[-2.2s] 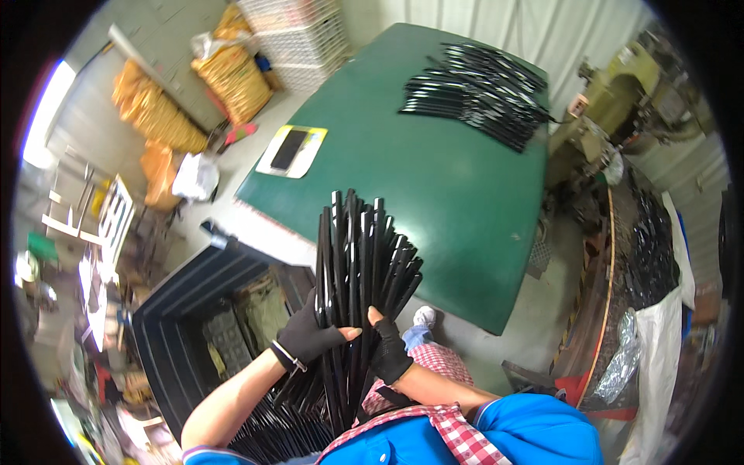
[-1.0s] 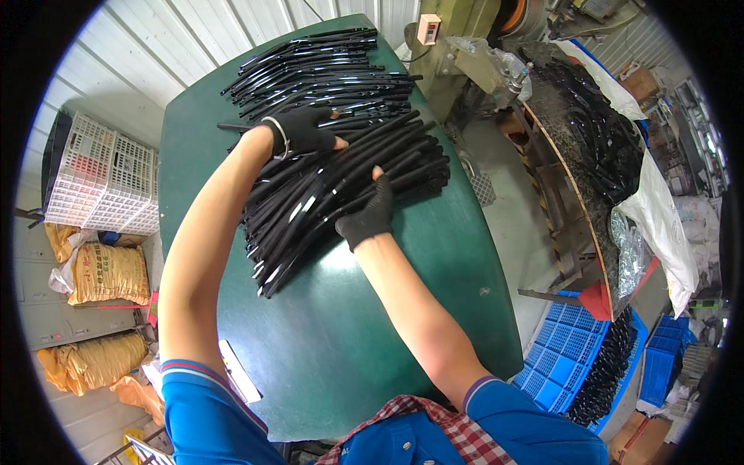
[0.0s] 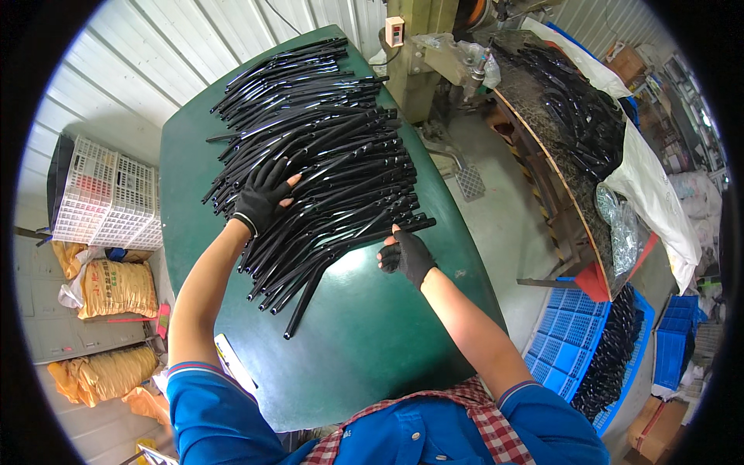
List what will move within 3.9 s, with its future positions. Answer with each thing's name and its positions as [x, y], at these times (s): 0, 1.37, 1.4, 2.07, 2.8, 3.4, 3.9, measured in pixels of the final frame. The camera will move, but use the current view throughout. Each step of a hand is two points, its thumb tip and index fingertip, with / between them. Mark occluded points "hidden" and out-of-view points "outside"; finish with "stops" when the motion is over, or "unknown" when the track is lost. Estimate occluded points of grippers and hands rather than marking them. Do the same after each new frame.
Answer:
bundle of bent black tubes: [320, 203] [310, 189] stops
bent black metal tube: hidden [365, 232] [359, 234] [534, 341] [534, 297] [557, 253] [532, 225]
left hand: [290, 198]/[298, 174] [358, 239]/[360, 222] [348, 240]/[349, 224] [527, 343]/[534, 334] [533, 307]/[536, 294] [561, 260]/[554, 250] [538, 229]/[528, 220]
right hand: [396, 224]/[389, 241] [438, 305]/[431, 308] [441, 313]/[433, 315] [568, 360]/[554, 368] [576, 305]/[571, 308] [581, 216]/[579, 220] [542, 155]/[545, 140]

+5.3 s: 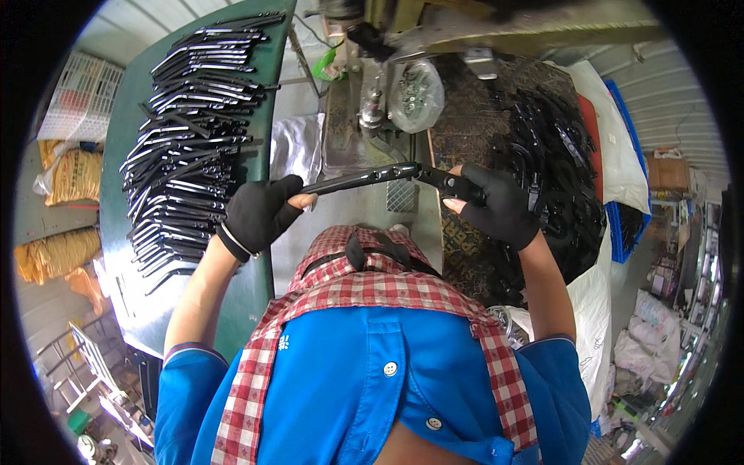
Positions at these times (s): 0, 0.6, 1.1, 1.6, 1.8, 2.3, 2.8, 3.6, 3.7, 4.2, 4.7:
bent black metal tube: [296, 191] [273, 169] [280, 150] [287, 103] [286, 97] [297, 89] [308, 87] [309, 94] [273, 126] [126, 305] [170, 262]
curved black bracket: [456, 185] [431, 168] [433, 136] [437, 98] [436, 97] [432, 101] [436, 102] [432, 71] [388, 95] [248, 307] [238, 311]
left hand: [314, 201]/[295, 199] [292, 177]/[272, 168] [301, 155]/[283, 154] [303, 105]/[288, 100] [300, 97]/[286, 93] [311, 93]/[301, 85] [328, 94]/[323, 83] [336, 98]/[350, 74] [295, 130]/[303, 111] [195, 299]/[198, 291] [180, 278]/[181, 270]
right hand: [452, 204]/[455, 180] [408, 187]/[422, 170] [411, 152]/[430, 131] [414, 111]/[431, 94] [409, 104]/[425, 88] [406, 115]/[429, 104] [398, 154]/[402, 148] [423, 97]/[430, 94] [427, 86]/[430, 80] [408, 69]/[409, 64] [474, 143]/[479, 140]

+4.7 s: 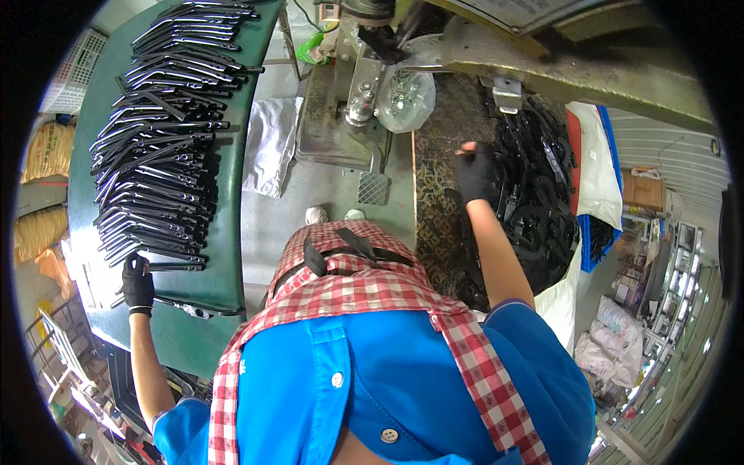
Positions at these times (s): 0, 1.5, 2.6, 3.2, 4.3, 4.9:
bent black metal tube: [149, 266] [247, 144] [272, 71] [273, 67] [162, 195] [166, 275]
curved black bracket: hidden [415, 160] [422, 90] [419, 99] [320, 140] [238, 292]
left hand: [147, 275]/[147, 267] [281, 155]/[256, 142] [302, 83]/[287, 75] [319, 80]/[316, 64] [214, 182]/[218, 170] [177, 274]/[157, 275]
right hand: [454, 151]/[460, 148] [401, 184]/[409, 163] [400, 111]/[421, 98] [405, 120]/[427, 106] [404, 107]/[405, 99] [393, 63]/[394, 59]

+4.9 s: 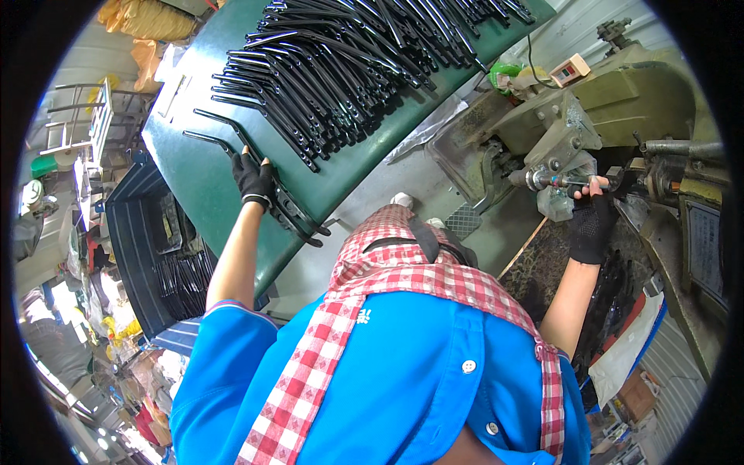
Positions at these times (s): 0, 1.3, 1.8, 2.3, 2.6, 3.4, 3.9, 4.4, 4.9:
bent black metal tube: hidden [460, 113] [535, 178] [525, 165] [531, 169] [563, 137] [544, 120] [532, 107] [528, 106]
curved black bracket: hidden [616, 307] [577, 250] [564, 234] [572, 228] [589, 209] [597, 205] [586, 222] [588, 221]
left hand: [264, 159]/[244, 144] [387, 101]/[412, 90] [510, 184]/[514, 165] [505, 175]/[491, 151] [509, 179]/[488, 158] [552, 149]/[538, 127] [557, 153]/[540, 128] [540, 142]/[549, 128] [541, 141]/[549, 127]
right hand: [594, 184]/[596, 180] [609, 309]/[613, 306] [617, 286]/[622, 269] [579, 234]/[569, 234] [583, 227]/[577, 236] [607, 214]/[601, 221] [608, 206]/[601, 199] [564, 216]/[556, 219] [554, 187]/[559, 186]

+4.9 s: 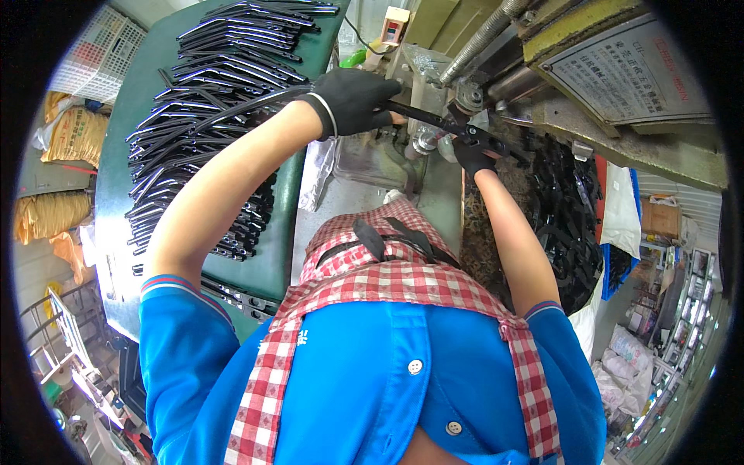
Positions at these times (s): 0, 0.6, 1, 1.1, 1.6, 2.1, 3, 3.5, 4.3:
bent black metal tube: [355, 98] [170, 254] [187, 276] [194, 277] [212, 281] stops
curved black bracket: [488, 141] [280, 228] [263, 290] [270, 295] stops
bent black metal tube: hidden hidden hidden hidden [190, 245] [295, 163] [355, 159] [384, 120] [375, 94]
curved black bracket: hidden hidden hidden hidden hidden [580, 186] [480, 166] [489, 131] [487, 138]
left hand: [395, 113]/[394, 96] [213, 231]/[216, 228] [203, 263]/[200, 259] [208, 267]/[202, 264] [182, 252]/[186, 237] [242, 182]/[248, 160] [391, 171]/[361, 164] [412, 131]/[389, 121] [411, 120]/[401, 99]
right hand: [450, 134]/[454, 129] [459, 133]/[463, 130] [482, 111]/[481, 111] [482, 107]/[483, 105] [486, 159]/[489, 151] [574, 188]/[574, 191] [487, 156]/[483, 168] [502, 117]/[503, 135] [480, 136]/[473, 145]

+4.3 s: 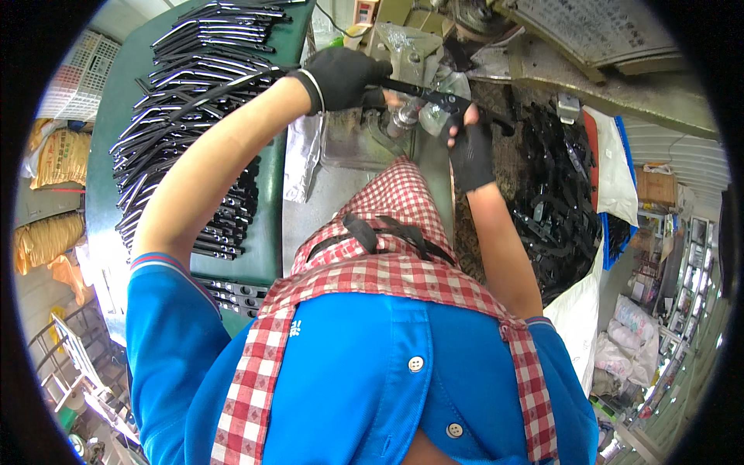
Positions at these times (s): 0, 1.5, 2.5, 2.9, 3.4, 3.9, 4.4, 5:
bent black metal tube: [349, 76] [188, 273] [195, 273] stops
curved black bracket: [471, 112] [265, 280] stops
bent black metal tube: hidden hidden [156, 197] [260, 146] [322, 148] [333, 137] [348, 76] [351, 63]
curved black bracket: hidden hidden [532, 153] [512, 129] [467, 157] [460, 138] [464, 98] [466, 95]
left hand: [389, 98]/[377, 79] [196, 268]/[199, 257] [158, 207]/[159, 190] [268, 154]/[277, 127] [357, 161]/[338, 144] [372, 146]/[345, 135] [383, 85]/[366, 78] [395, 79]/[369, 68]
right hand: [462, 109]/[456, 119] [448, 92]/[446, 90] [524, 158]/[533, 149] [511, 138]/[509, 124] [455, 169]/[462, 145] [445, 151]/[458, 133] [445, 111]/[457, 99] [460, 111]/[466, 95]

